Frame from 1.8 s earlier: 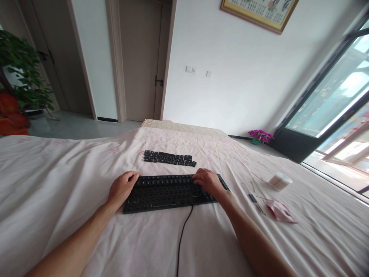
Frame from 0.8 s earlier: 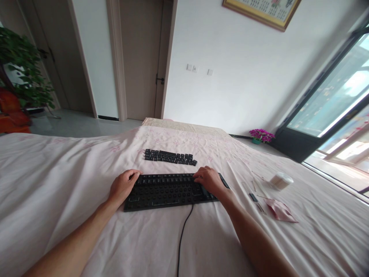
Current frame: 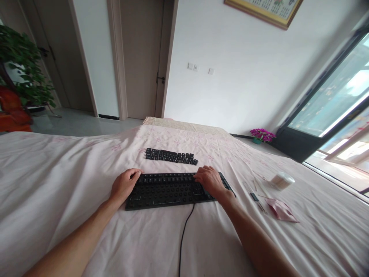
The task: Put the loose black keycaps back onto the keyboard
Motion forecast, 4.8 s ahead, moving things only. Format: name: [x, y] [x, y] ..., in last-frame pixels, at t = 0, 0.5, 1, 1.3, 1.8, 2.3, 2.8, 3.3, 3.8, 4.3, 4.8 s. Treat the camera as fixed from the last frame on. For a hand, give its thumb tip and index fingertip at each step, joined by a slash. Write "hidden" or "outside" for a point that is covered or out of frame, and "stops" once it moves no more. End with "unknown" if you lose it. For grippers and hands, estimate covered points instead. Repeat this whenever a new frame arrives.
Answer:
left hand: [140, 172]/[143, 172] [140, 172]/[143, 173] [140, 172]/[143, 172] [142, 174]/[145, 172] [160, 197]/[164, 178] [159, 197]/[165, 179] [158, 192]/[162, 176] [142, 173]/[144, 166] [138, 174]/[139, 168] [132, 174]/[133, 167] [128, 172]/[126, 164]
right hand: [196, 178]/[195, 180] [199, 184]/[193, 182] [207, 182]/[196, 176] [204, 183]/[194, 179] [189, 190]/[185, 179] [184, 195]/[182, 179] [186, 190]/[183, 178] [226, 180]/[225, 174] stops

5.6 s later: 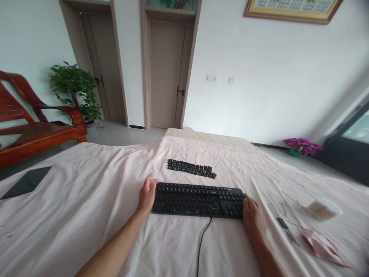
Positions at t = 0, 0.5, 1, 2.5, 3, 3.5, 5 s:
black keycap: [169, 167] [169, 167] [169, 167] [168, 173] [168, 176] [167, 176] [157, 189]
left hand: [154, 181]/[153, 174] [154, 182]/[154, 175] [154, 183]/[154, 176] [155, 184]/[158, 179] [154, 183]/[158, 179] [155, 182]/[157, 179] [156, 190]/[158, 189]
right hand: [246, 199]/[245, 194] [246, 200]/[245, 194] [233, 193]/[233, 186] [171, 173]/[170, 172] [169, 177]/[168, 175] [167, 176]/[166, 175] [159, 193]/[157, 195]

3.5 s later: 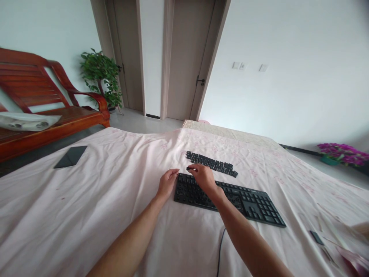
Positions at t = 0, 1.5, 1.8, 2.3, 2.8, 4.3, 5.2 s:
black keycap: [188, 168] [179, 180] stops
black keycap: [192, 161] [192, 161] [192, 161] [192, 161] [192, 161] [191, 167] [189, 172]
left hand: [177, 174]/[179, 170] [178, 181]/[179, 180] [178, 182]/[179, 180] [176, 177]/[178, 177] [180, 184]/[180, 174] [174, 175]/[176, 171] [174, 175]/[176, 172]
right hand: [190, 169]/[188, 167] [181, 184]/[179, 186] [183, 186]/[180, 186] [193, 182]/[183, 181] [209, 170]/[202, 168] [192, 167]/[190, 167] [191, 173]/[188, 171]

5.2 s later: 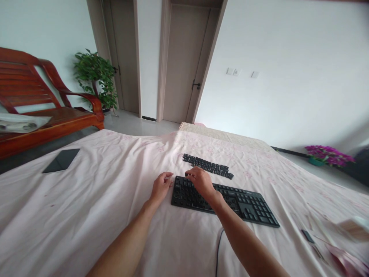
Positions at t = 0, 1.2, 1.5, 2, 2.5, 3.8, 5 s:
black keycap: [187, 175] [182, 184] stops
black keycap: [193, 165] [193, 165] [193, 165] [193, 165] [193, 165] [193, 170] [187, 186]
right hand: [188, 176]/[186, 174] [184, 188]/[184, 190] [184, 187]/[184, 190] [186, 191]/[182, 187] [189, 188]/[183, 185] [194, 170]/[193, 170] [189, 188]/[185, 186]

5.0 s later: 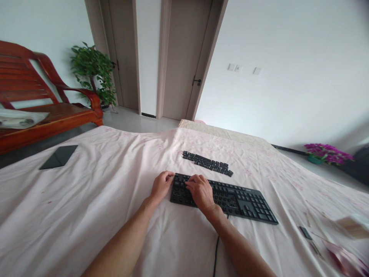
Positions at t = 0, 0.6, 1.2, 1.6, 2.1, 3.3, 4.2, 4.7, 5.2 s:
black keycap: [196, 163] [196, 163] [196, 163] [196, 163] [196, 163] [193, 164] [189, 167] stops
right hand: [188, 185]/[184, 183] [187, 186]/[186, 187] [195, 182]/[186, 183] [201, 162]/[198, 163] [197, 162]/[196, 164] [201, 161]/[200, 165] [190, 167]/[187, 167] stops

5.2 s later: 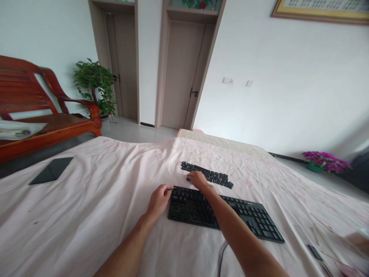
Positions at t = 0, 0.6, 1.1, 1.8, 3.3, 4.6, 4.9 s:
black keycap: [188, 178] [187, 179] [186, 178] [187, 178] [189, 198] stops
right hand: [190, 177]/[187, 176] [189, 180]/[187, 177] [192, 177]/[187, 174] [188, 178]/[187, 178] [190, 201]/[190, 205] [192, 203]/[191, 206] [193, 208]/[188, 206]

